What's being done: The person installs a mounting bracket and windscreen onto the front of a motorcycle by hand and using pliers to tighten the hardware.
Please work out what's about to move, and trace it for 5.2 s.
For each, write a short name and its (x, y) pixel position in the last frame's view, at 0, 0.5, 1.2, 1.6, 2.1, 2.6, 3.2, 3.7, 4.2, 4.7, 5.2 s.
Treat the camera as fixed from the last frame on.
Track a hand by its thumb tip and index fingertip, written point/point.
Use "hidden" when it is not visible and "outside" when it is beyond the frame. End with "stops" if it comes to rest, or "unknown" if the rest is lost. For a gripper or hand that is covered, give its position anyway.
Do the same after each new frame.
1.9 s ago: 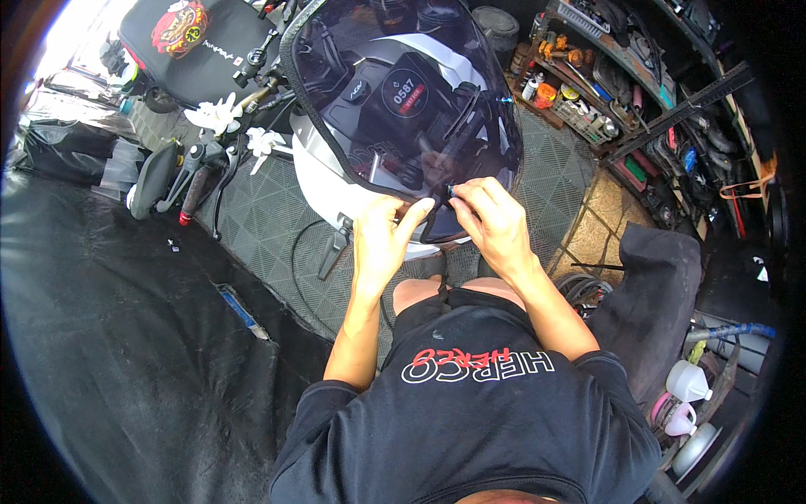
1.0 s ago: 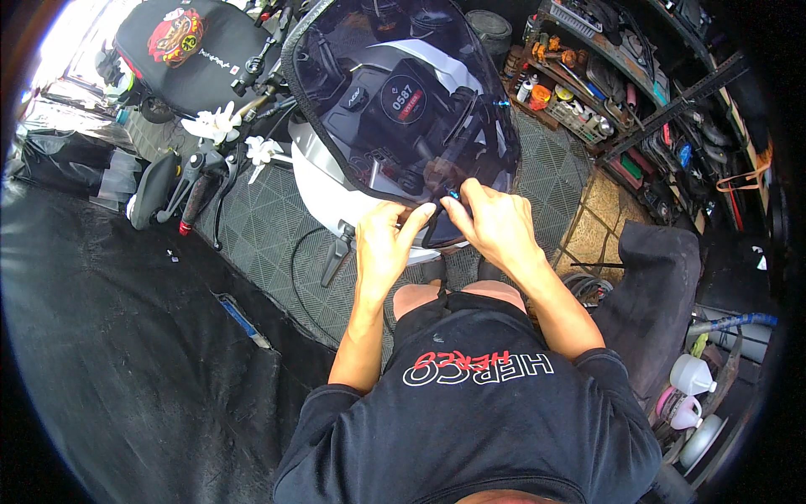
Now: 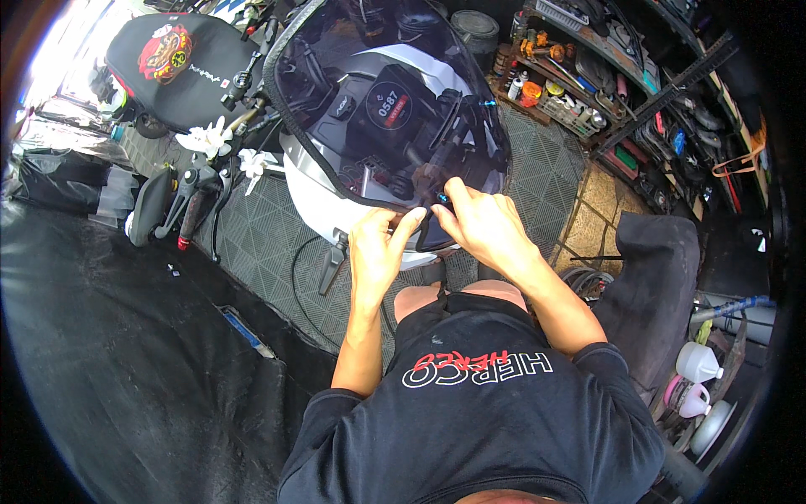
tinted windscreen: (392, 113) (390, 114) (390, 115) (391, 113) (390, 113) (389, 119) (395, 114) (383, 135) (388, 132) (387, 135) (373, 123)
left hand: (421, 215)/(407, 221) (421, 214)/(408, 220) (421, 215)/(408, 221) (420, 216)/(409, 220) (421, 216)/(409, 219) (416, 217)/(404, 220) (409, 218)/(393, 220) (397, 216)/(376, 238) (395, 218)/(390, 227) (398, 218)/(391, 208) (403, 218)/(394, 208)
right hand: (439, 203)/(458, 200) (442, 199)/(462, 203) (442, 201)/(461, 206) (441, 203)/(459, 201) (447, 196)/(470, 203) (541, 147)/(533, 150) (510, 107)/(493, 107) (492, 112)/(480, 114) (500, 116)/(489, 116) (498, 115)/(482, 125) (498, 112)/(482, 123)

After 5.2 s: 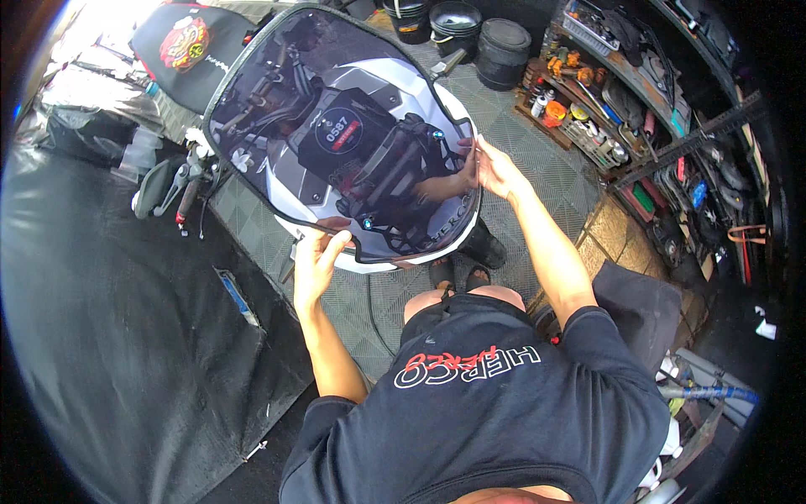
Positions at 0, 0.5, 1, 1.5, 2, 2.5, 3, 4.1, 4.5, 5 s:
tinted windscreen: (343, 139) (361, 140) (365, 156) stops
left hand: (346, 233)/(345, 222) (344, 238)/(342, 234) (324, 276)/(319, 278) (318, 275)/(316, 275) (334, 272)/(328, 273) (364, 284)/(358, 282) (378, 306)/(374, 304) (531, 160)/(553, 168) (502, 279)/(502, 295) (428, 372)/(429, 376)
right hand: (480, 136)/(463, 145) (550, 84)/(546, 86) outside outside outside outside outside (564, 203)/(552, 180) (560, 187)/(566, 197) (557, 255)/(560, 261)

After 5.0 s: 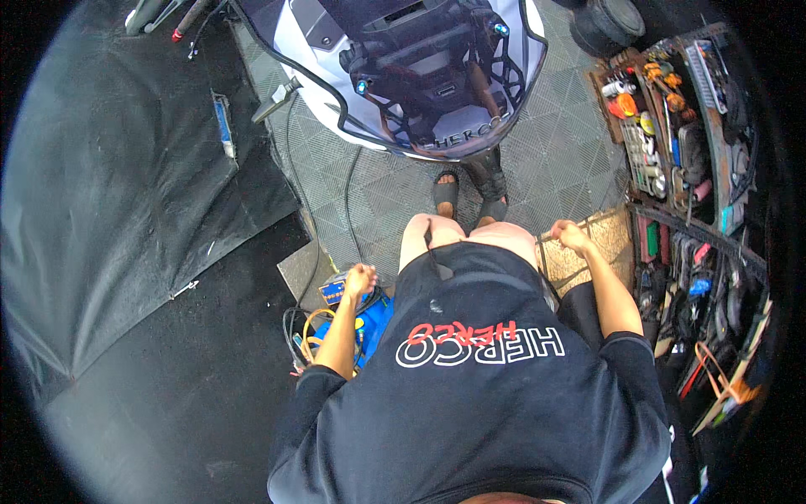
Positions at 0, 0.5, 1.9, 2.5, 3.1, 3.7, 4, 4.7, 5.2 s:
tinted windscreen: (403, 66) (403, 66) (403, 66) (403, 66) (403, 66) outside stops
blue bolt: hidden hidden hidden hidden (441, 210) (435, 170) (434, 158) (430, 148) (433, 150)
left hand: (373, 266)/(373, 271) (369, 202)/(371, 205) (428, 177)/(430, 175) (379, 226)/(383, 230) (335, 127)/(350, 128) (365, 74)/(387, 118) (367, 78)/(390, 118) (370, 84)/(385, 108) (373, 95)/(394, 115)
right hand: (553, 229)/(552, 235) (505, 211)/(501, 211) (404, 249)/(405, 253) (407, 254)/(408, 258) (442, 214)/(448, 210) (431, 180)/(440, 175) (432, 170)/(440, 162) (430, 158)/(437, 151) (435, 157)/(436, 153)

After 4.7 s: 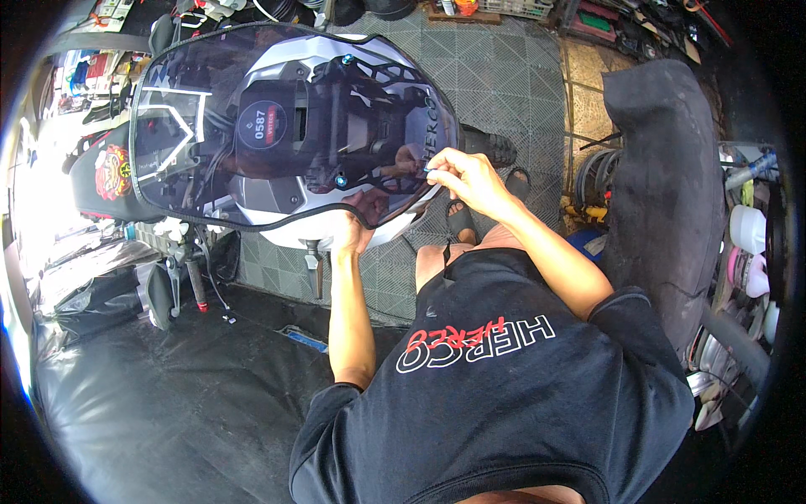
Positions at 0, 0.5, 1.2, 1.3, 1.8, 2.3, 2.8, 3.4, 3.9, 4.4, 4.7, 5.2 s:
left hand: (350, 193)/(378, 194) (360, 194)/(387, 190) (363, 187)/(381, 176) (362, 189)/(381, 177) (363, 183)/(381, 176) (350, 205)/(372, 189) (386, 220)/(363, 230) stops

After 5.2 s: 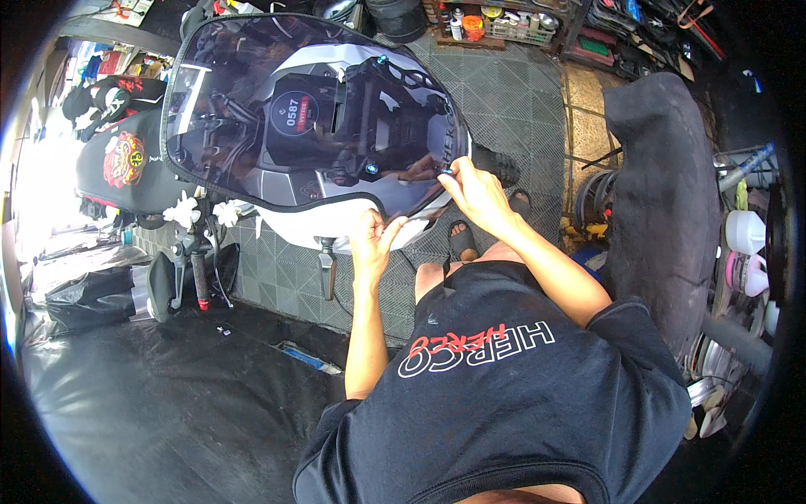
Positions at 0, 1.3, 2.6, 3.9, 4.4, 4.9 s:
left hand: (404, 220)/(378, 233) (404, 220)/(377, 231) (405, 220)/(378, 231) (401, 236)/(376, 244) (450, 265)/(447, 271) (516, 220)/(513, 222)

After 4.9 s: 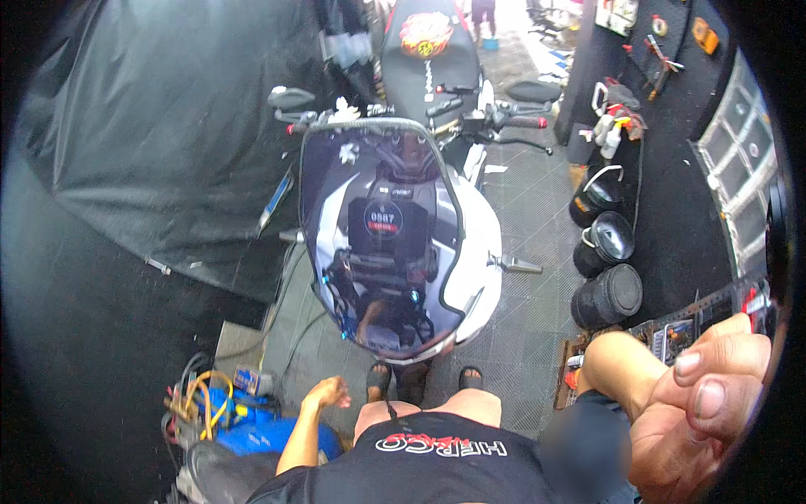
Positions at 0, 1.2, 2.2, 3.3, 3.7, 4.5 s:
tinted windscreen: (380, 237) (380, 237) (386, 252) (383, 246) stops
blue bolt: hidden (401, 401) (406, 347) stops
left hand: (344, 391)/(346, 389) (396, 395)/(395, 395) (407, 355)/(401, 350) (415, 347)/(408, 346) stops
right hand: (723, 404)/(729, 392) (492, 282)/(466, 291) (444, 266)/(422, 309) (454, 265)/(427, 305) (472, 262)/(443, 292) (479, 273)/(452, 296)

